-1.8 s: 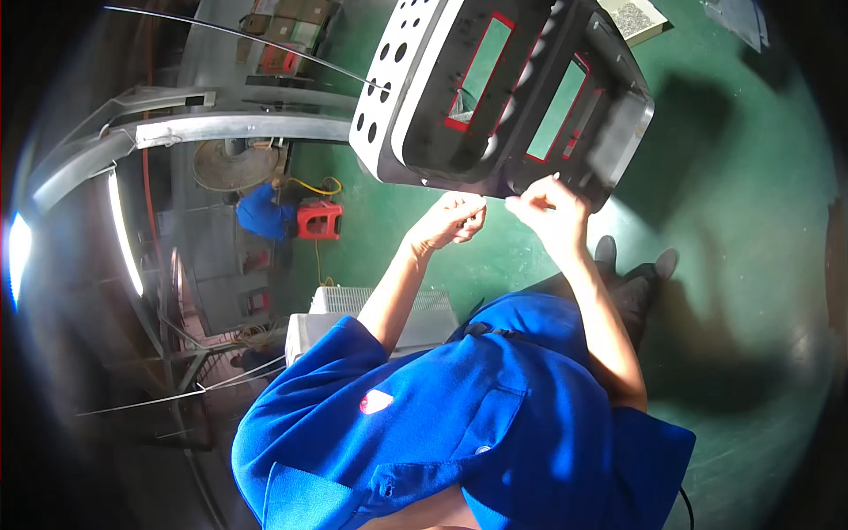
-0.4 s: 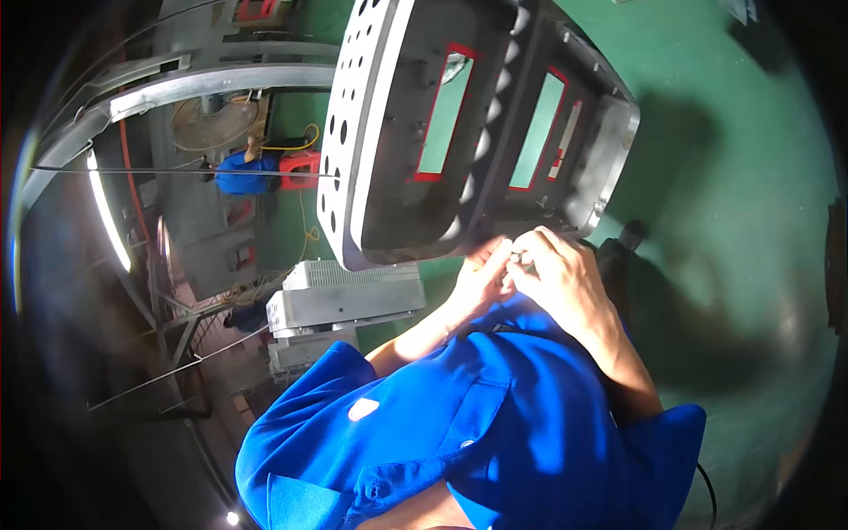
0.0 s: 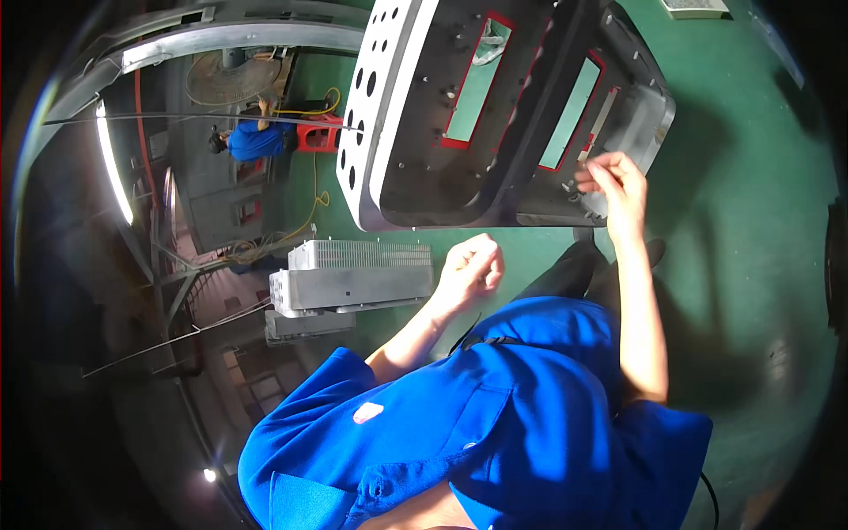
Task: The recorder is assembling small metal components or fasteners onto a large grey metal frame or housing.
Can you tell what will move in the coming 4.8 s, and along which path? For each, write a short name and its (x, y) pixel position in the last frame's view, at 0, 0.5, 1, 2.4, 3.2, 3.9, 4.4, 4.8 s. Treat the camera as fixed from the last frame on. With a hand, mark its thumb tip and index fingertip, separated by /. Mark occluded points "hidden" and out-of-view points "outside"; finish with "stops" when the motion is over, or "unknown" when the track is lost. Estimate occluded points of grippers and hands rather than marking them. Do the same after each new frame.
grey metal housing: (504, 113) (475, 116) (479, 96) (480, 89) (536, 71) (536, 71) (524, 63) (520, 65)
handful of small fasteners: hidden hidden hidden hidden hidden (531, 34) (467, 45) (470, 49)
small white fastener: (578, 168) (442, 91) (433, 84) hidden hidden hidden hidden hidden
left hand: (491, 243)/(489, 269) (414, 214)/(429, 232) (405, 219)/(418, 234) (392, 231)/(409, 250) (671, 169)/(700, 182) outside/(539, 4) (442, 23)/(457, 17) (441, 28)/(461, 21)
right hand: (585, 164)/(586, 163) (453, 89)/(456, 84) (441, 89)/(441, 80) (449, 91)/(450, 83) (745, 238)/(751, 213) (656, 2)/outside outside outside

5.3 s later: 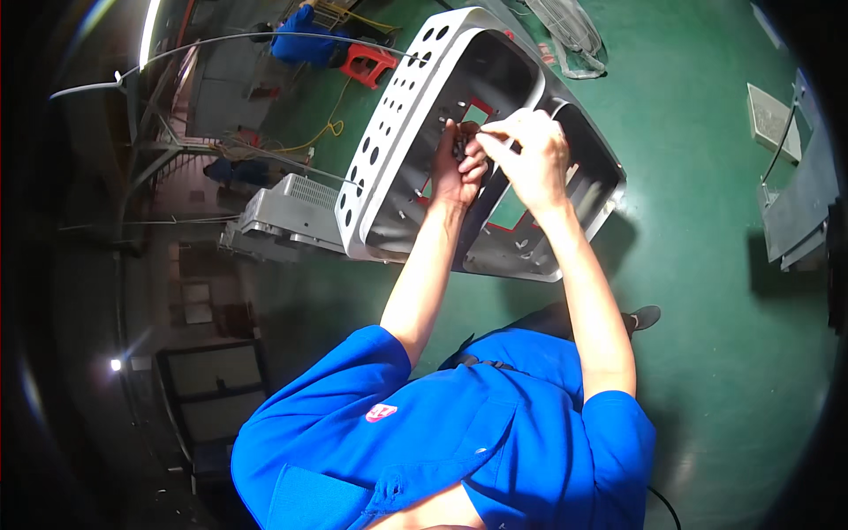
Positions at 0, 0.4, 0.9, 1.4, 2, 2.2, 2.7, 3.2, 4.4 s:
grey metal housing: (477, 152) (473, 160) (486, 149) (474, 152) (463, 156) (467, 158) (470, 170) (477, 166) (526, 111)
handful of small fasteners: (462, 146) (472, 158) (461, 161) (469, 159) (472, 163) (477, 172) (459, 173) (453, 175) (738, 207)
small white fastener: hidden hidden (574, 42) (531, 33) (507, 30) (497, 23) (497, 23) (497, 23) hidden
small white fastener: hidden hidden hidden hidden hidden hidden (486, 110) (571, 118) hidden
left hand: (447, 123)/(471, 127) (464, 127)/(477, 136) (454, 132)/(472, 145) (461, 133)/(481, 148) (455, 132)/(493, 138) (459, 134)/(483, 144) (449, 146)/(470, 148) (446, 149)/(462, 152) (740, 162)/(749, 196)
right hand: (488, 142)/(496, 131) (477, 148)/(484, 142) (578, 54)/(573, 47) (540, 38)/(547, 38) (517, 45)/(527, 45) (479, 136)/(489, 130) (507, 111)/(505, 107) (577, 120)/(577, 119) (758, 205)/(758, 195)

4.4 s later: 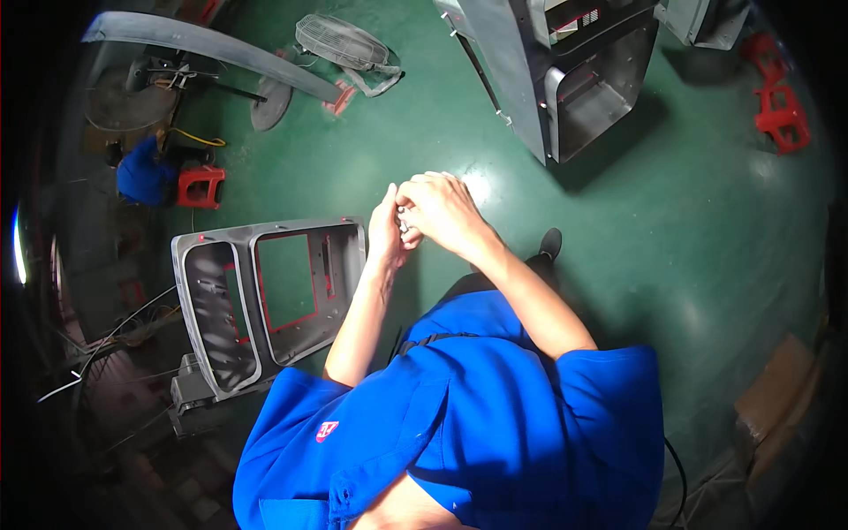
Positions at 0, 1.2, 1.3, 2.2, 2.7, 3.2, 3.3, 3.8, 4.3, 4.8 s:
grey metal housing: (563, 66) (563, 66) (536, 1) outside outside outside outside outside outside (454, 2)
handful of small fasteners: (403, 220) hidden hidden (461, 77) (511, 105) (508, 79) (490, 78) (467, 69) (484, 74) (542, 44)
small white fastener: hidden hidden hidden hidden hidden (533, 6) outside outside (483, 0) hidden
left hand: (387, 185)/(412, 201) (485, 58)/(479, 47) (474, 57)/(471, 43) (466, 53)/(471, 65) (525, 94)/(516, 110) (524, 67)/(525, 88) (509, 65)/(507, 86) (488, 56)/(490, 75) (505, 62)/(508, 81) (538, 21)/(545, 35)
right hand: (407, 213)/(408, 202) outside outside (465, 38)/(467, 34) (535, 98)/(530, 89) (540, 12)/(539, 8) (528, 3)/outside (501, 1)/outside (486, 5)/(489, 1) (553, 24)/(550, 19)

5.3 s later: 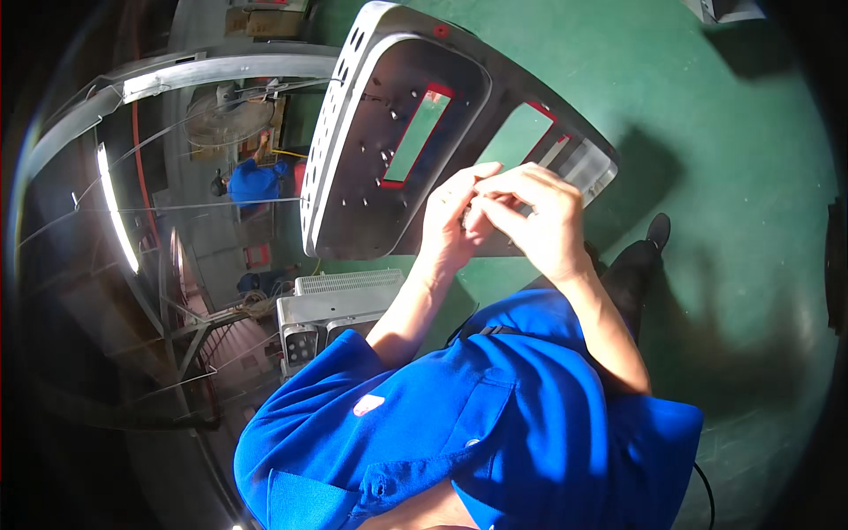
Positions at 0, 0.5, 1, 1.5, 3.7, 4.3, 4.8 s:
grey metal housing: (444, 139) (438, 148) (438, 129) (436, 133) (423, 175) (416, 180) (406, 177)
handful of small fasteners: (469, 216) (405, 137) (403, 135) (411, 139) (375, 133) (366, 132) (354, 138)
small white fastener: hidden hidden (466, 51) (440, 43) hidden hidden hidden
left hand: (464, 177)/(491, 166) (397, 101)/(416, 91) (403, 100)/(423, 91) (396, 104)/(437, 102) (363, 106)/(377, 103) (349, 116)/(360, 107) (340, 116)/(348, 111)
right hand: (492, 196)/(493, 181) (490, 124)/(495, 117) (482, 61)/(495, 55) (459, 48)/(456, 42) (471, 69)/(475, 65) (576, 129)/(576, 130) (631, 175)/(630, 177)

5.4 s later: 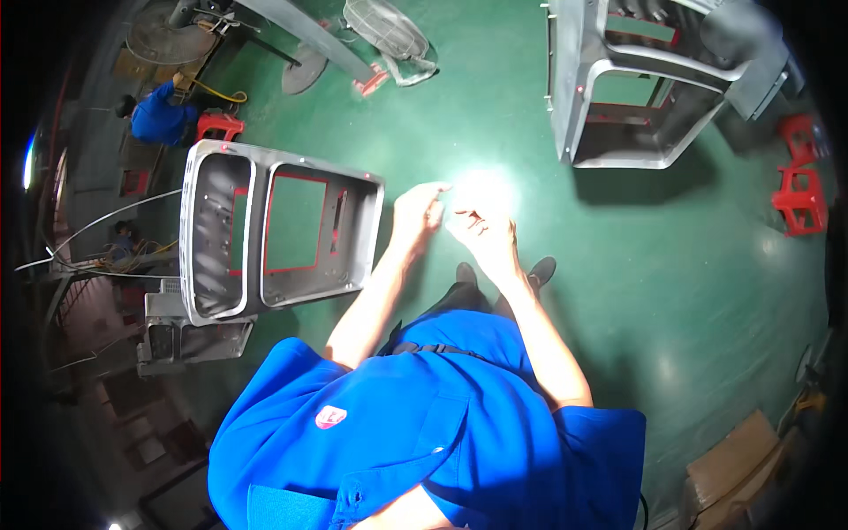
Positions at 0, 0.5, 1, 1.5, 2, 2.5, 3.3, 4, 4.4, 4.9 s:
grey metal housing: (643, 79) (643, 79) (643, 79) (623, 12) (627, 7) (631, 3) (577, 15) outside outside outside
small white fastener: hidden hidden (610, 28) outside outside outside hidden hidden hidden hidden
left hand: (413, 189)/(425, 189) (544, 126)/(557, 147) (562, 55)/(558, 49) (565, 18)/(550, 2) (579, 19)/(556, 6) (584, 22)/(560, 7) (559, 4)/outside (561, 2)/outside (563, 1)/outside (561, 4)/outside
right hand: (452, 229)/(455, 218) (559, 159)/(564, 155) (617, 32)/(622, 24) outside outside outside (670, 13)/(679, 14) outside outside outside

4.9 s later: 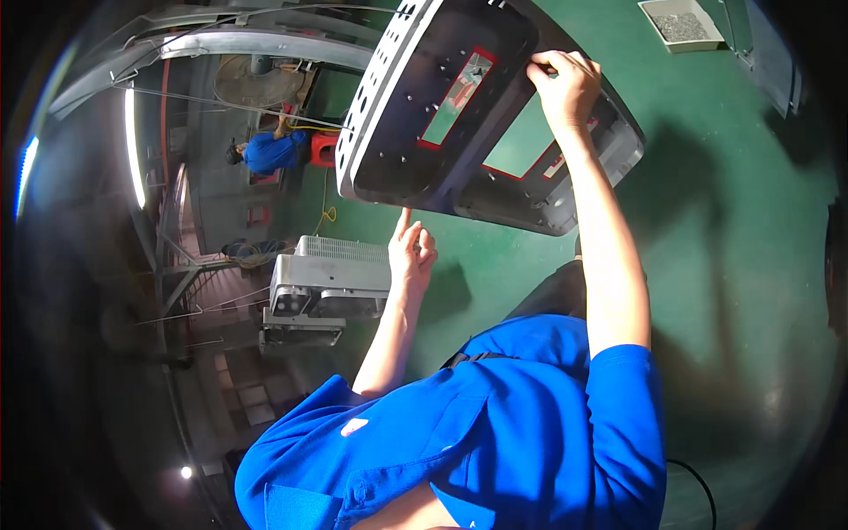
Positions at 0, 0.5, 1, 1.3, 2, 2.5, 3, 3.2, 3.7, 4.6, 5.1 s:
grey metal housing: (484, 119) (477, 121) (476, 133) (476, 133) (472, 115) (467, 90) (461, 94) (445, 99) (435, 119) (440, 128) (440, 126)
handful of small fasteners: hidden hidden hidden hidden hidden hidden (436, 62) (425, 82) (419, 97) (412, 102) (410, 99)
small white fastener: hidden hidden hidden hidden (560, 40) outside hidden hidden hidden hidden hidden
left hand: (418, 225)/(407, 206) (417, 226)/(409, 208) (517, 241)/(531, 233) (580, 195)/(593, 184) (458, 68)/(476, 65) (456, 38)/(471, 37) (433, 39)/(451, 37) (414, 57)/(438, 56) (392, 81)/(426, 74) (398, 85)/(418, 88) (397, 79)/(417, 82)
right hand: (531, 64)/(537, 62) (522, 57)/(529, 56) (557, 183)/(558, 172) (589, 229)/(589, 210) (570, 49)/(566, 44) outside outside outside (417, 91)/(417, 84) (509, 53)/(512, 50) (513, 50)/(514, 48)

